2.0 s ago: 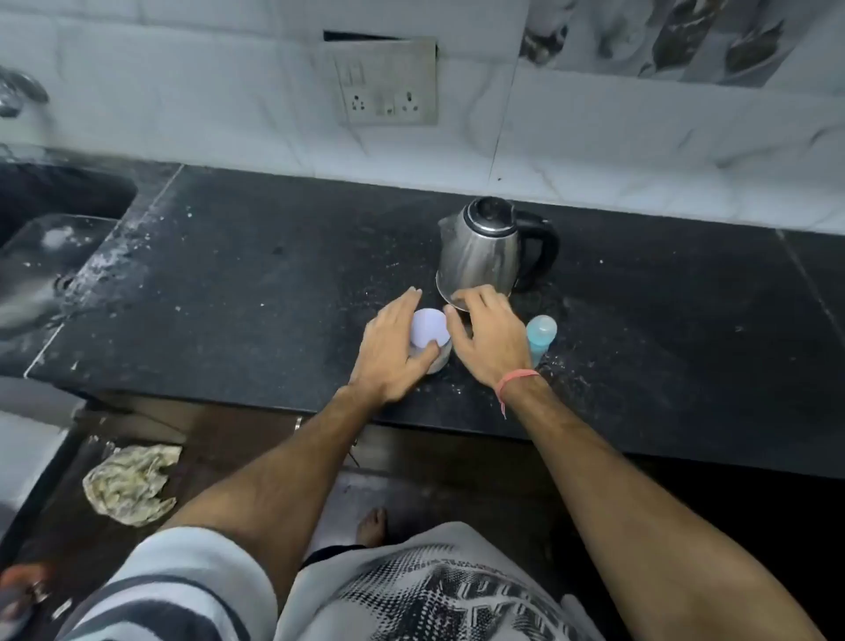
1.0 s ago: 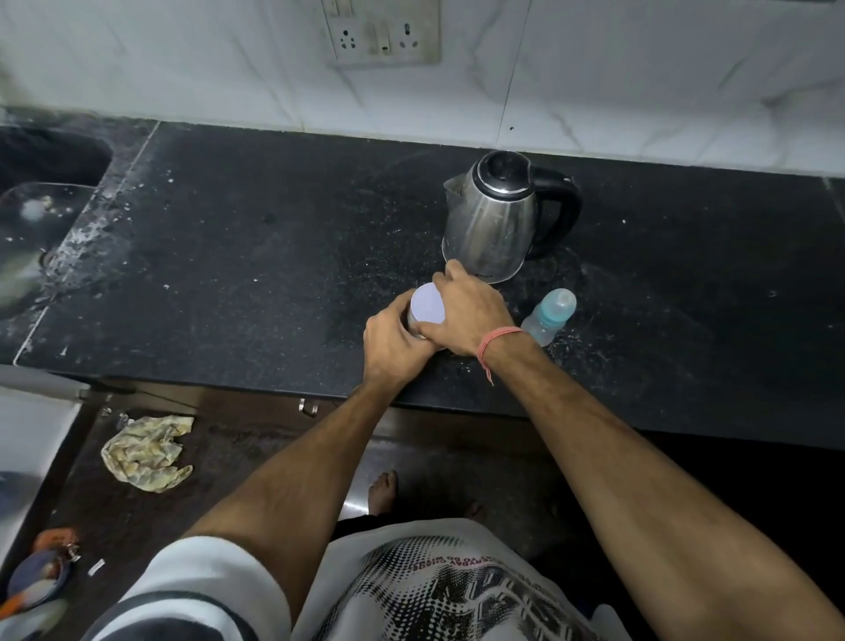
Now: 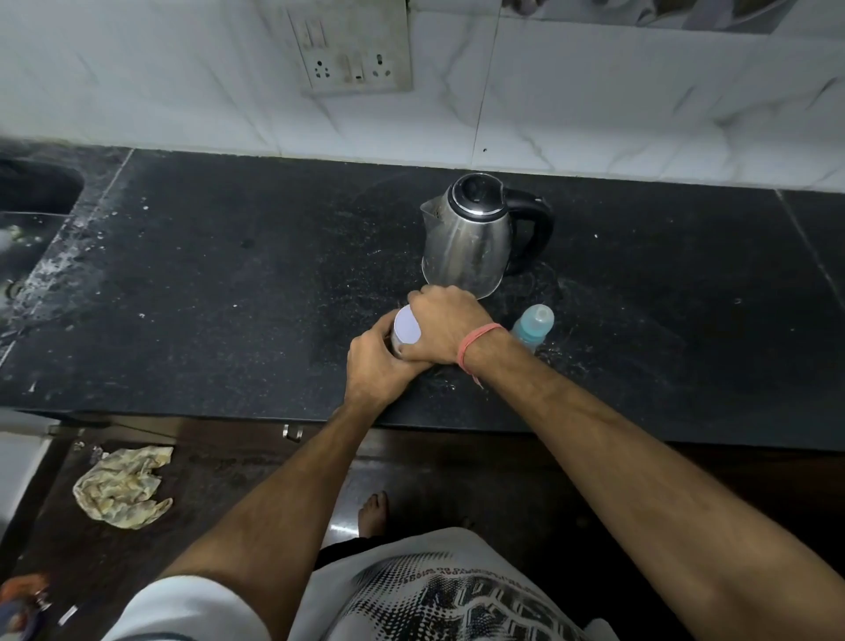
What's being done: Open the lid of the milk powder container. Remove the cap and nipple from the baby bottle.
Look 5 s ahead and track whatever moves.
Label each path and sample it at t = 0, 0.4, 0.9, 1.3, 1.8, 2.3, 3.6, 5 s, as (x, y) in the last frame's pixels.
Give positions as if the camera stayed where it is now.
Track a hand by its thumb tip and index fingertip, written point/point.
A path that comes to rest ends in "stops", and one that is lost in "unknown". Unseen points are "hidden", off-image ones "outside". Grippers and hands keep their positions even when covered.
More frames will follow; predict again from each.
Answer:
lavender round container lid: (413, 324) (412, 331) (412, 331) (415, 333) (472, 352) (475, 381) (482, 395) (482, 395)
clear baby bottle cap: (539, 319) (539, 319) (539, 319) (539, 319) (539, 319) (539, 319) (536, 322) (578, 378)
left hand: (444, 359)/(411, 313) (443, 356)/(408, 320) (441, 358)/(411, 320) (442, 356)/(410, 328) (444, 358)/(412, 315) (447, 357)/(410, 313) (534, 336)/(531, 320) (532, 355)/(517, 320)
right hand: (399, 340)/(416, 308) (419, 367)/(391, 326) (408, 352)/(397, 312) (423, 351)/(390, 334) (452, 375)/(473, 341) (458, 399)/(477, 392) (520, 335)/(531, 309) (556, 368)/(566, 333)

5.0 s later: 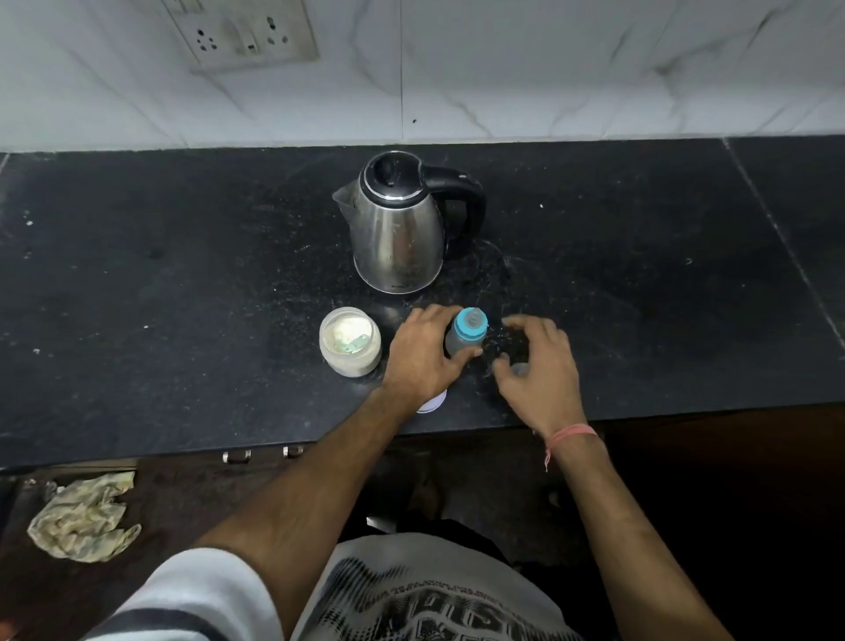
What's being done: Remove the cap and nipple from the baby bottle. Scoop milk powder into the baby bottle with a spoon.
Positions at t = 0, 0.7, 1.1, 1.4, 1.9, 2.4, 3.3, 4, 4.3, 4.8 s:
bottle nipple with teal ring: (471, 322) (472, 322) (472, 322) (471, 324) (494, 300) (511, 334) stops
left hand: (476, 347)/(459, 310) (474, 339)/(464, 314) (471, 341)/(463, 318) (476, 345)/(458, 325) (484, 349)/(467, 316) (466, 368)/(444, 298) (377, 348)/(316, 305) stops
right hand: (500, 359)/(508, 320) (467, 342)/(464, 305) (455, 344)/(465, 309) (460, 355)/(449, 316) (494, 325)/(480, 293) (506, 358)/(500, 327) (352, 337)/(359, 322) (356, 311)/(365, 317) (361, 317)/(366, 321) (362, 317)/(364, 319)

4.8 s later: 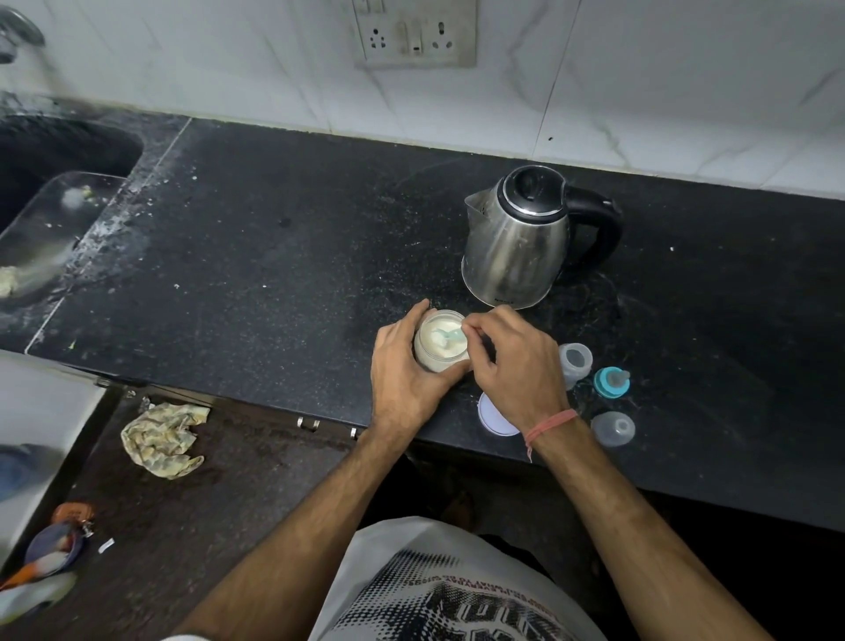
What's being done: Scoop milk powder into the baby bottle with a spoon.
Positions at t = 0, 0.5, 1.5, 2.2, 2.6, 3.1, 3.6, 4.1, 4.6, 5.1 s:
small mint-green measuring scoop: (453, 336) (454, 336) (448, 337) (444, 336) (459, 329) (487, 322) (646, 352) (626, 366) (598, 365) (590, 363)
left hand: (475, 356)/(426, 304) (478, 357)/(427, 306) (477, 359)/(428, 306) (471, 360)/(424, 306) (478, 362)/(426, 307) (507, 363)/(422, 290) (606, 397)/(569, 327) (583, 382)/(571, 357) (580, 393)/(566, 355) (579, 393)/(562, 353)
right hand: (470, 324)/(471, 327) (473, 329)/(471, 327) (473, 338)/(463, 331) (457, 327)/(456, 332) (484, 322)/(480, 322) (528, 329)/(524, 327) (693, 383)/(687, 377) (679, 388)/(672, 385) (650, 380)/(648, 374) (637, 377)/(633, 367)

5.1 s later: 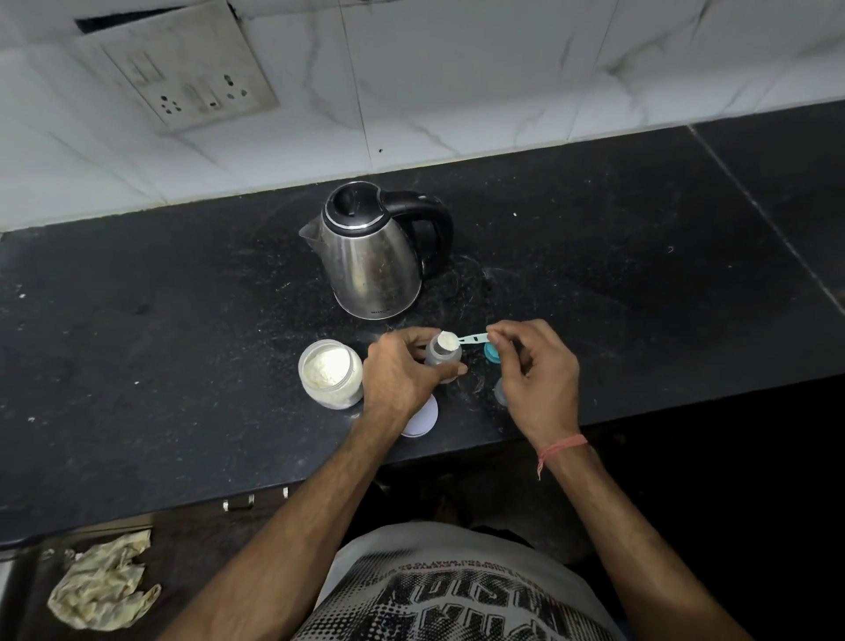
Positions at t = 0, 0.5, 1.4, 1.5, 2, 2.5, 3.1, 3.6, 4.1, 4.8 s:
small mint-green measuring scoop: (466, 340) (455, 341) (450, 346) (450, 347) (446, 345) (448, 345) (447, 319) (326, 344) hidden hidden
left hand: (466, 370)/(442, 339) (465, 371)/(442, 339) (465, 369)/(442, 338) (464, 369)/(443, 339) (464, 369)/(442, 338) (463, 369)/(442, 339) (469, 384)/(429, 321) (352, 381)/(299, 342) (336, 382)/(310, 351) (367, 378)/(338, 345)
right hand: (499, 339)/(493, 331) (483, 346)/(475, 329) (481, 355)/(469, 339) (480, 355)/(468, 339) (476, 352)/(464, 339) (473, 352)/(466, 339) (482, 315)/(477, 307) (346, 321)/(340, 323) (320, 376)/(309, 367) (389, 340)/(381, 316)

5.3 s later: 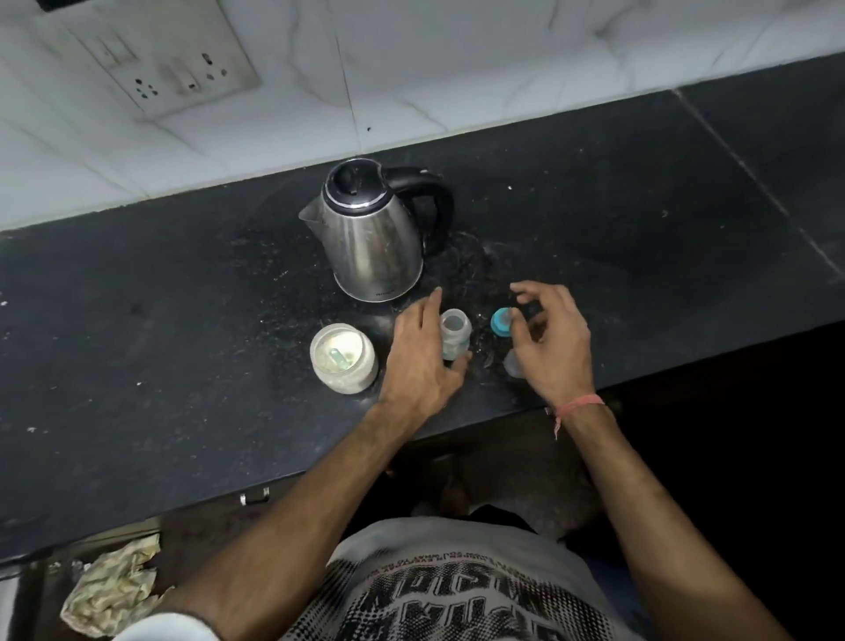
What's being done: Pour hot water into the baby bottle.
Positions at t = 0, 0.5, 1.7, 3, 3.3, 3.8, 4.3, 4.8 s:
clear baby bottle: (454, 334) (454, 323) (353, 291) (357, 295) stops
steel electric kettle with black handle: (370, 233) (370, 233) (372, 233) (443, 247) (442, 245) (439, 251) stops
left hand: (466, 354)/(432, 294) (472, 331)/(450, 305) (371, 290)/(347, 274) (386, 294)/(349, 282) (388, 294)/(349, 281) (391, 297)/(356, 281) stops
right hand: (517, 314)/(516, 287) (501, 306)/(500, 281) (396, 142)/(419, 191) (459, 117)/(484, 174) (450, 117)/(478, 171) (440, 132)/(470, 180) (434, 136)/(467, 176) (433, 137)/(467, 177)

